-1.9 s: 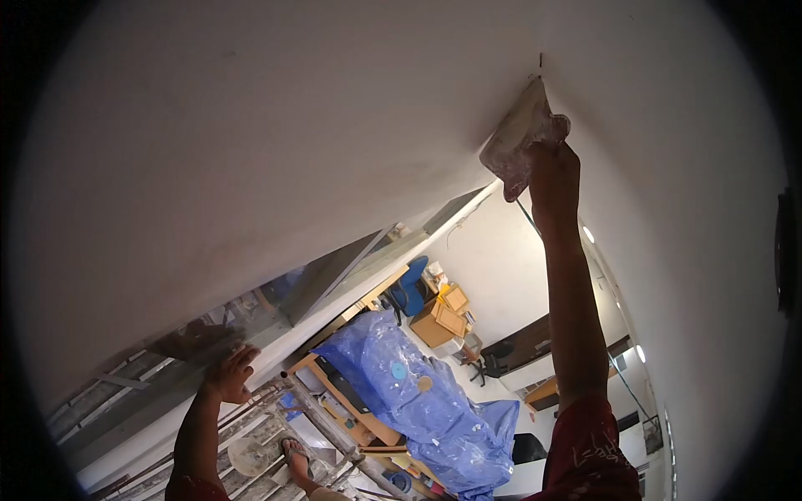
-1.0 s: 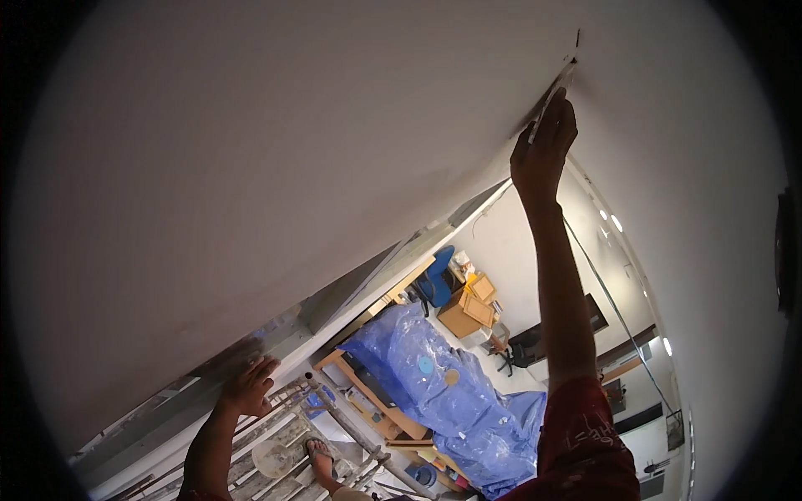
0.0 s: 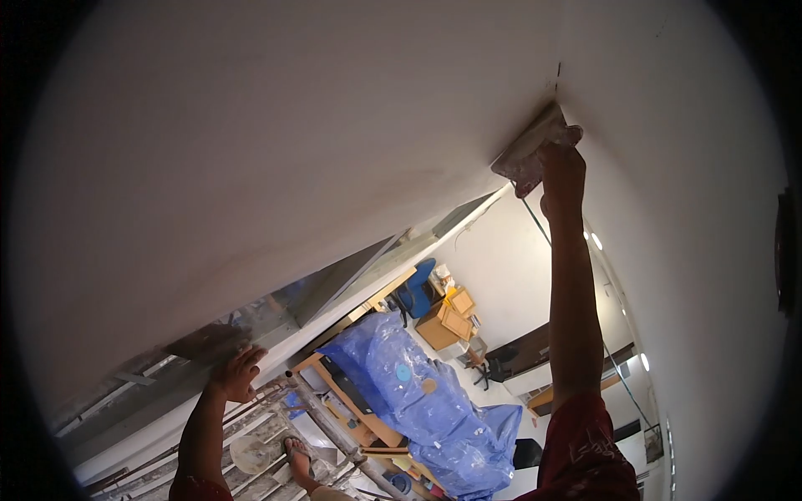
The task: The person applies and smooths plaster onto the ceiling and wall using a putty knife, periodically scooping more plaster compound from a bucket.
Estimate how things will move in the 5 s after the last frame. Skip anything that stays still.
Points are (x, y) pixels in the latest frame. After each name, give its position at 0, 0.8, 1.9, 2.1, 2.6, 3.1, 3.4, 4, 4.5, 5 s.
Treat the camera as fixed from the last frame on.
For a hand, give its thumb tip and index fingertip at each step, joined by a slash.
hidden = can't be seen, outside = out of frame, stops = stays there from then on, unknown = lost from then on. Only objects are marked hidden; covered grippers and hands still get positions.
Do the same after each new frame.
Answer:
wide red plastic plaster scraper: (535, 147) (554, 133) (530, 142) (536, 133) (554, 154) (537, 104) (500, 198) (533, 140) (548, 191) (544, 115)
right hand: (543, 148)/(539, 141) (528, 166)/(559, 139) (534, 143)/(530, 134) (547, 135)/(536, 126) (529, 182)/(563, 148) (514, 136)/(538, 94) (506, 229)/(506, 184) (538, 138)/(532, 132) (549, 230)/(557, 196) (519, 137)/(553, 107)

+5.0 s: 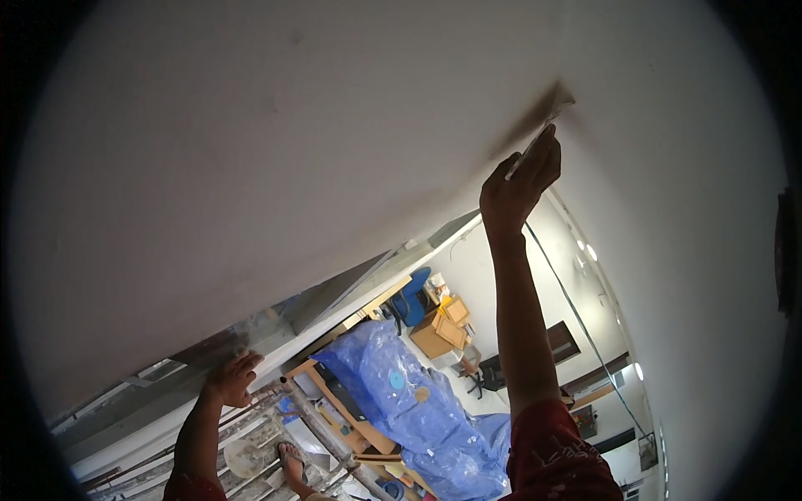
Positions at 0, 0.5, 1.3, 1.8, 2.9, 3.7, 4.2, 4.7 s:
wide red plastic plaster scraper: (539, 135) (488, 209) (530, 159) (515, 227) (519, 173) (543, 169) (500, 227) (537, 167)
right hand: (514, 156)/(548, 127) (490, 236)/(495, 194) (534, 158)/(528, 152) (515, 263)/(523, 237) (525, 173)/(521, 169) (520, 192)/(549, 167) (485, 240)/(495, 211) (528, 176)/(536, 158)

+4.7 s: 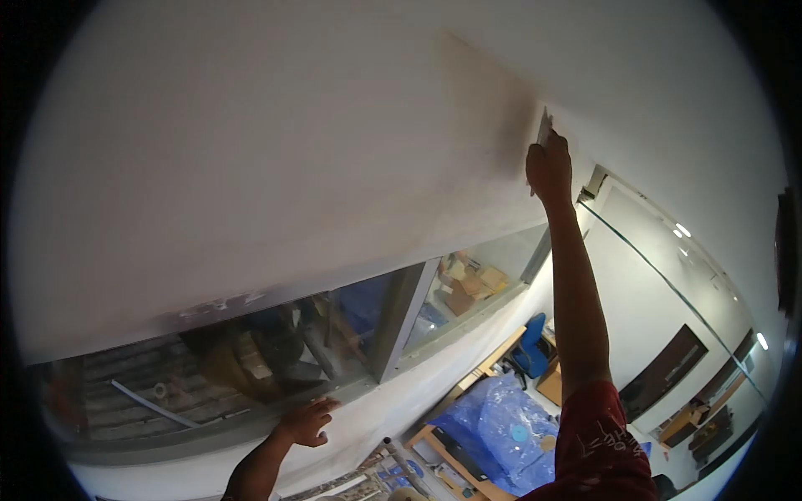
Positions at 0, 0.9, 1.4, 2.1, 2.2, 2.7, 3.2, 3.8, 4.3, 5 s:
wide red plastic plaster scraper: (543, 135) (518, 221) (414, 257) (388, 191) (330, 233) (450, 225) (518, 131) (525, 158) (536, 190) (491, 219)
left hand: (326, 436)/(325, 422) (327, 437)/(335, 415) stops
right hand: (536, 147)/(541, 129) (518, 247)/(525, 214) (430, 284)/(421, 261) (375, 230)/(377, 199) (355, 264)/(356, 228) (452, 251)/(445, 230) (512, 145)/(518, 124) (518, 170)/(527, 142) (534, 206)/(533, 176) (476, 241)/(473, 216)

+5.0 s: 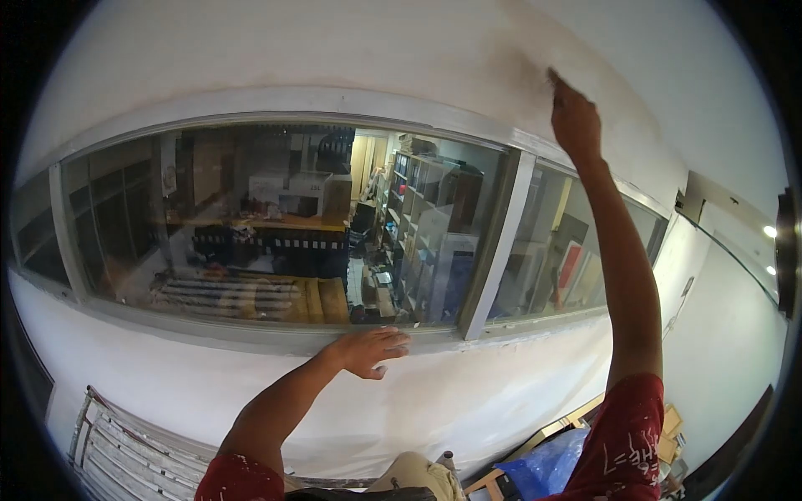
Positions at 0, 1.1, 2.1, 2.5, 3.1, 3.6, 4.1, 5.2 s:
wide red plastic plaster scraper: (554, 81) (443, 467) (414, 464) (412, 468) (409, 474) (382, 454) (296, 460) (292, 476)
left hand: (383, 369)/(406, 351) (386, 374)/(412, 344) (206, 110)/(200, 42) (176, 89)/(170, 49) (232, 163)/(212, 105) (343, 476)/(342, 473) (310, 477)/(320, 477) (304, 490)/(302, 490)
right hand: (550, 105)/(540, 81) (459, 472)/(450, 460) (440, 462)/(432, 458) (459, 471)/(442, 463) (434, 475)/(419, 471) (399, 456)/(392, 460) (312, 460)/(311, 462) (356, 488)/(362, 483)

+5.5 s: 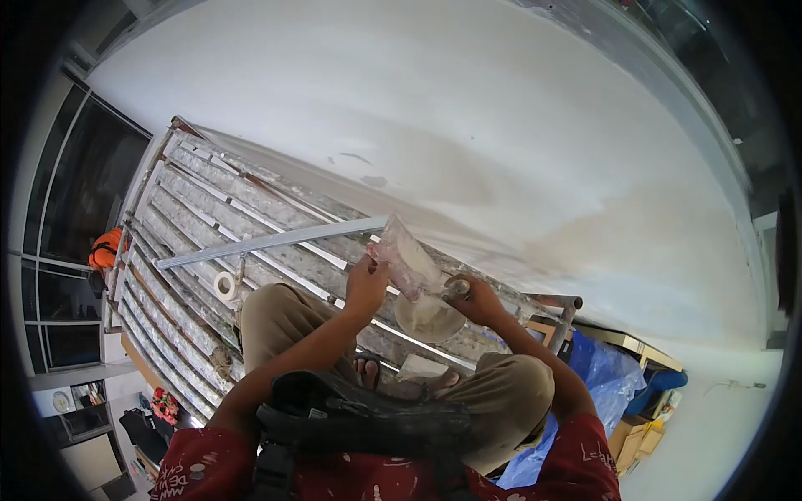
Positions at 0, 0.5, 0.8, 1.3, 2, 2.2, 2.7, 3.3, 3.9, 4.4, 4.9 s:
wide red plastic plaster scraper: (407, 259) (410, 271) (397, 266) (398, 269) (391, 267) (405, 285) (416, 292) (412, 282) (405, 263) (428, 276) (421, 270)
small metal putty knife with handle: (449, 289) (472, 251) (448, 278) (457, 270) (430, 306) (421, 339) (454, 295) (463, 292) (500, 288) (492, 287) (486, 286)
left hand: (386, 265)/(386, 259) (388, 265)/(393, 256) (378, 260)/(385, 252) (383, 263)/(390, 252) (370, 266)/(387, 259) (378, 276)/(399, 273) (386, 273)/(411, 281) (381, 264)/(405, 271) (360, 247)/(381, 250) (398, 253)/(420, 261) (385, 248)/(409, 253)
right hand: (448, 299)/(453, 284) (486, 257)/(483, 240) (456, 289)/(447, 265) (466, 283)/(459, 260) (435, 319)/(426, 300) (430, 346)/(414, 330) (446, 304)/(453, 298) (461, 288)/(459, 293) (531, 289)/(522, 282) (529, 312)/(518, 284) (518, 314)/(515, 290)

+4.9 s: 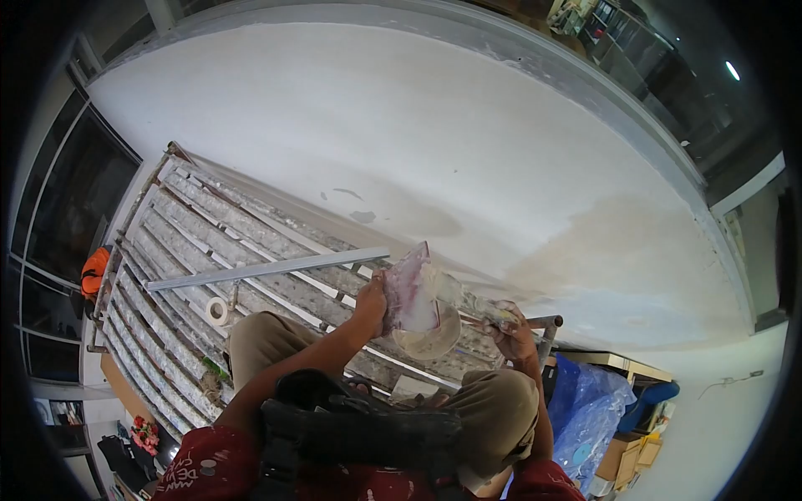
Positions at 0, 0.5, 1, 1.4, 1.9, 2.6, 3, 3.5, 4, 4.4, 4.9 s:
wide red plastic plaster scraper: (411, 292) (417, 301) (407, 283) (437, 281) (557, 265) (660, 230) (599, 227) (551, 152) (535, 219) (655, 235) (678, 253)
small metal putty knife with handle: (471, 302) (475, 294) (460, 327) (481, 311) hidden hidden hidden hidden hidden hidden hidden
left hand: (378, 272)/(400, 277) (388, 271)/(405, 284) (370, 265)/(387, 270) (397, 265)/(406, 265) (541, 288)/(533, 282) (498, 38)/(514, 1) (492, 38)/(508, 1) (493, 43)/(509, 8) (490, 43)/(505, 10) (482, 45)/(502, 10) (493, 43)/(509, 8)
right hand: (503, 324)/(498, 304) (507, 286)/(497, 292) (477, 314)/(469, 322) (481, 318)/(492, 313) (525, 297)/(514, 283) (637, 231)/(674, 237) (574, 270)/(602, 246) (537, 189)/(573, 156) (524, 252)/(533, 217) (632, 244)/(659, 222) (665, 289)/(677, 247)

